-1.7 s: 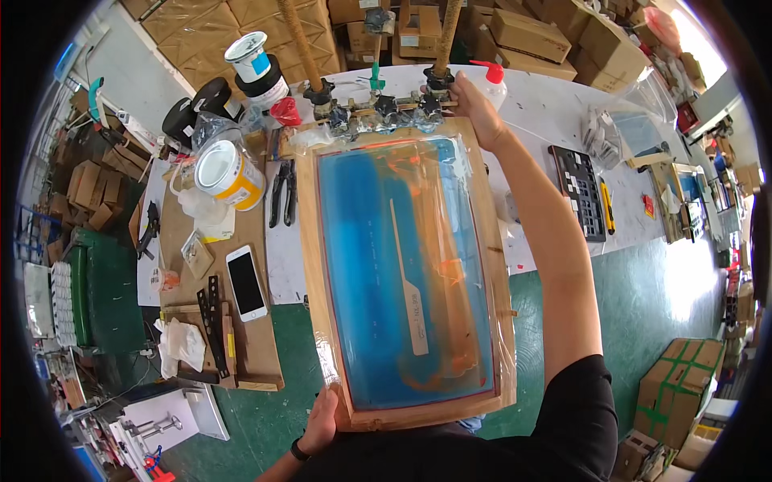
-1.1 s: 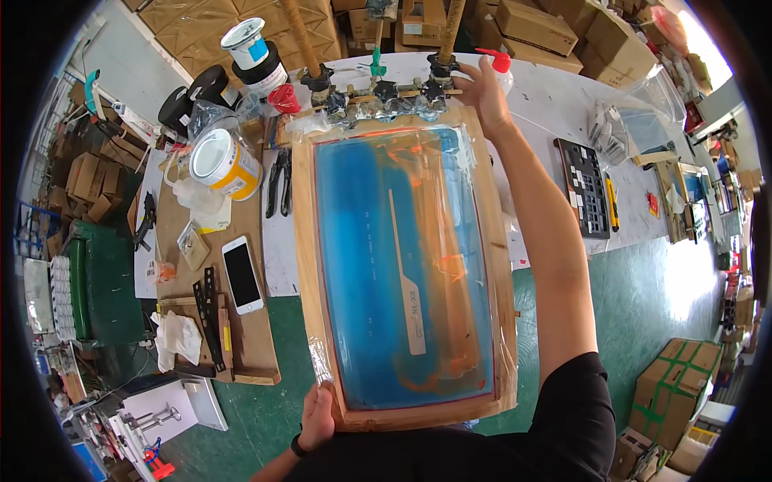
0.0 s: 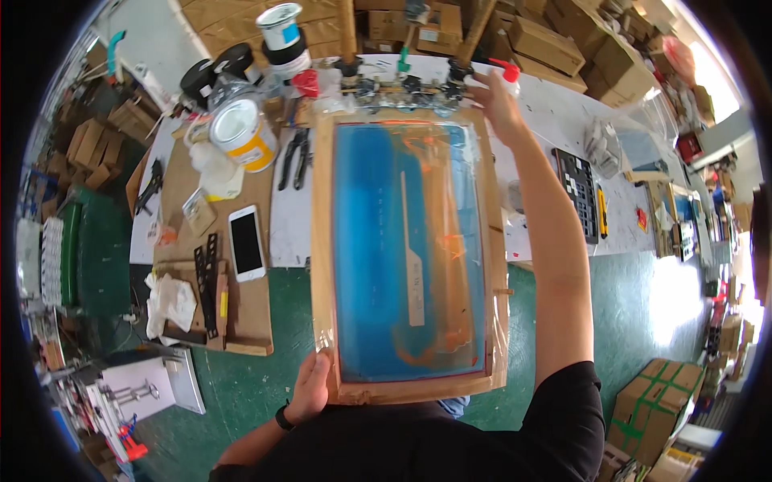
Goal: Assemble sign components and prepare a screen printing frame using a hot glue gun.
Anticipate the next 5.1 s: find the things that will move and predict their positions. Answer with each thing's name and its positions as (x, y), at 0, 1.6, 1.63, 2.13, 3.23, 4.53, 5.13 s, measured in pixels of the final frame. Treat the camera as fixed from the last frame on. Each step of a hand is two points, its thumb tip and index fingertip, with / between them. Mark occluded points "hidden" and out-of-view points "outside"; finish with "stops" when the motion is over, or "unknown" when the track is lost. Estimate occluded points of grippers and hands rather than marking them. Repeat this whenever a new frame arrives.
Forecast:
wooden screen printing frame with blue mesh: (410, 249) (424, 261) (424, 261) (412, 270) stops
left hand: (321, 357)/(338, 352) (306, 57)/(321, 76) (304, 62)/(323, 79) (297, 72)/(341, 73) stops
right hand: (496, 71)/(471, 78) (384, 414)/(385, 379) (380, 415)/(381, 378) (354, 431)/(350, 371) (352, 436)/(343, 378) stops

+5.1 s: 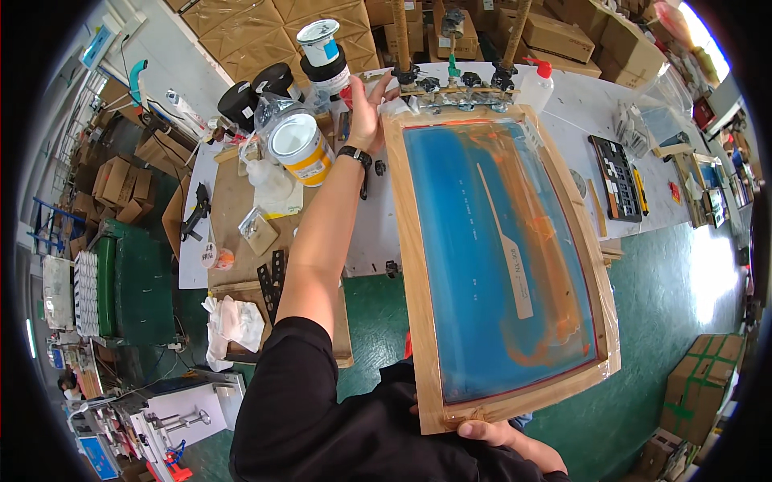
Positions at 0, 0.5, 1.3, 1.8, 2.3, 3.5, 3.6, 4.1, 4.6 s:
wooden screen printing frame with blue mesh: (499, 255) (495, 257) (486, 256) (487, 262) (482, 245) (482, 257) (483, 257) (482, 254) (482, 247)
left hand: (346, 80)/(393, 76) (346, 78)/(390, 77) (419, 356)/(421, 342) (425, 362)/(431, 363) (418, 364)/(433, 362) (411, 357)/(425, 366) (412, 356)/(426, 364) (415, 350)/(428, 363) (419, 350)/(429, 366)
right hand: (457, 434)/(435, 380) (452, 432)/(432, 382) (511, 389)/(490, 376) (567, 382)/(557, 361) (562, 86)/(534, 82) (537, 64)/(521, 59) (539, 64)/(522, 59) (554, 39)/(523, 44) (504, 187)/(491, 176)

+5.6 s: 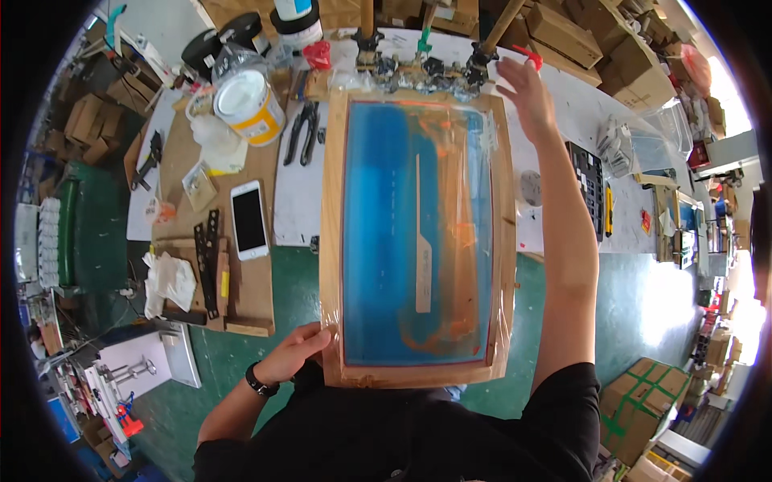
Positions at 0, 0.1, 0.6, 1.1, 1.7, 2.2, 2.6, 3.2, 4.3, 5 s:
left hand: (326, 334)/(339, 338) (320, 325)/(329, 331) (298, 49)/(329, 53) (309, 41)/(360, 51) (312, 31)/(368, 49) (312, 32)/(362, 48) (306, 33)/(360, 46) (306, 42)/(358, 46) (310, 34)/(359, 42) (313, 32)/(360, 41)
right hand: (531, 63)/(509, 59) (523, 55)/(490, 54) (519, 59)/(477, 59) (522, 62)/(484, 62) (526, 64)/(489, 61) (523, 60)/(483, 58) (522, 59)/(485, 57) (575, 169)/(554, 155) (404, 384)/(401, 352) (406, 386)/(402, 352)

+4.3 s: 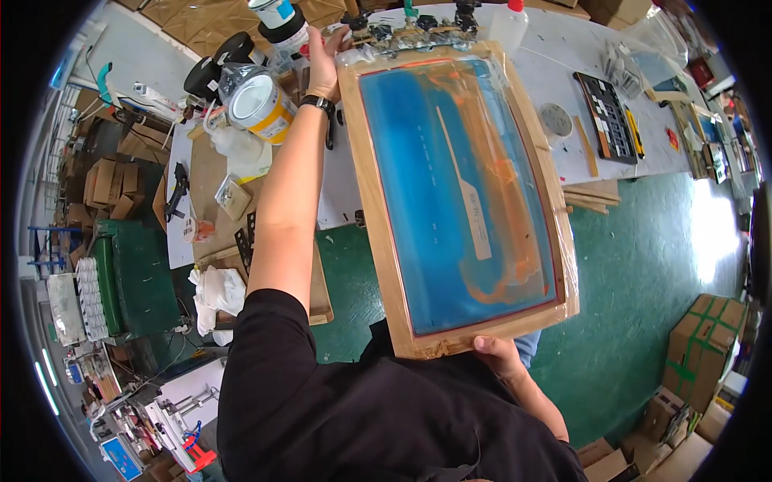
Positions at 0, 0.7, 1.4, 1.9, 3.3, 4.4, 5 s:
left hand: (301, 32)/(349, 28) (304, 28)/(350, 27) (308, 102)/(318, 90) (403, 314)/(409, 300) (406, 307)/(417, 289) (394, 323)/(408, 309) (374, 315)/(399, 306)
right hand: (476, 345)/(467, 314) (478, 347)/(468, 314) (508, 335)/(490, 307) (568, 307)/(552, 290) (450, 157)/(435, 142) (497, 10)/(467, 19) (616, 137)/(599, 124)

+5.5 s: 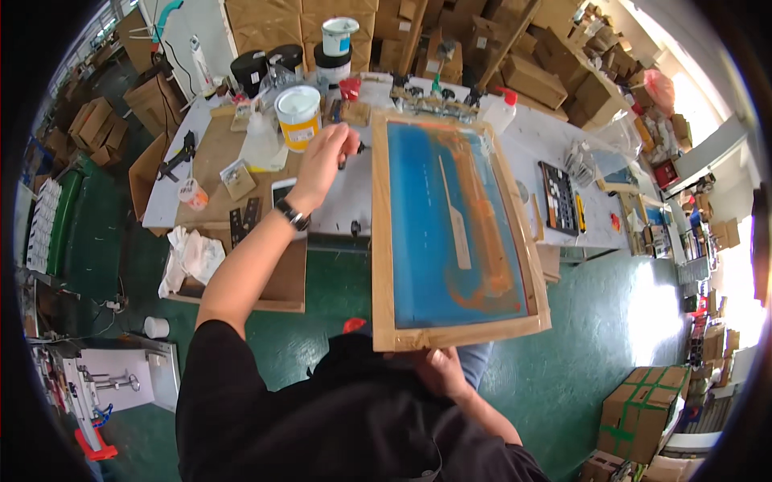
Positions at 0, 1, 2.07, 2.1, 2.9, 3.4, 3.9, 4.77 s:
wooden screen printing frame with blue mesh: (456, 223) (454, 226) (442, 228) (444, 227) (428, 229) (430, 228) stops
left hand: (343, 128)/(357, 143) (367, 67)/(393, 83) (370, 275)/(364, 257) (370, 289)/(368, 275) (366, 320)/(374, 306) (363, 313)/(367, 300) (358, 310)/(367, 303) (361, 308)/(377, 306)
right hand: (430, 357)/(408, 326) (415, 361)/(407, 322) (476, 362)/(453, 348) (484, 360)/(465, 344) (519, 112)/(494, 107) (499, 99)/(466, 100) (504, 101)/(478, 104) (518, 130)/(510, 123)

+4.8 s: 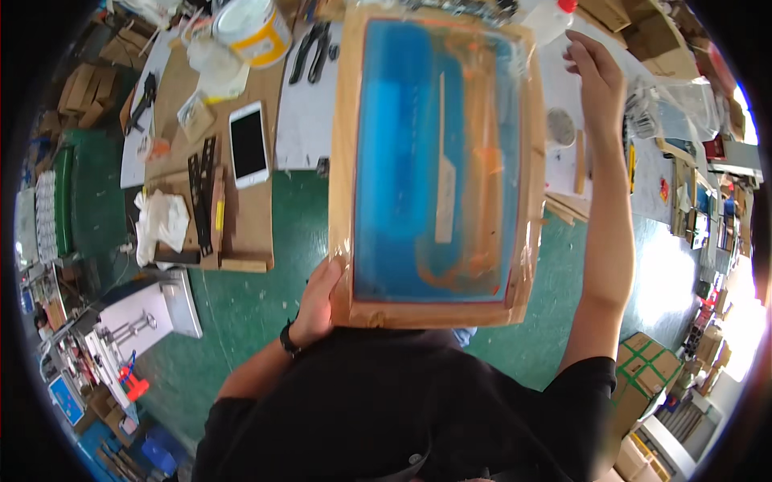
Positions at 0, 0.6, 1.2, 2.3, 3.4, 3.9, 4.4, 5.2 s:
left hand: (332, 268)/(353, 262) (343, 254)/(367, 254) (342, 256)/(368, 252) (344, 253)/(370, 253) (343, 254)/(369, 253) (335, 261)/(366, 258) (317, 268)/(344, 274) (302, 250)/(349, 265)
right hand: (577, 48)/(565, 36) (450, 129)/(437, 101) (444, 115)/(434, 94) (436, 196)/(425, 167) (439, 110)/(432, 94) (573, 6)/outside (552, 7)/outside (598, 212)/(587, 190)

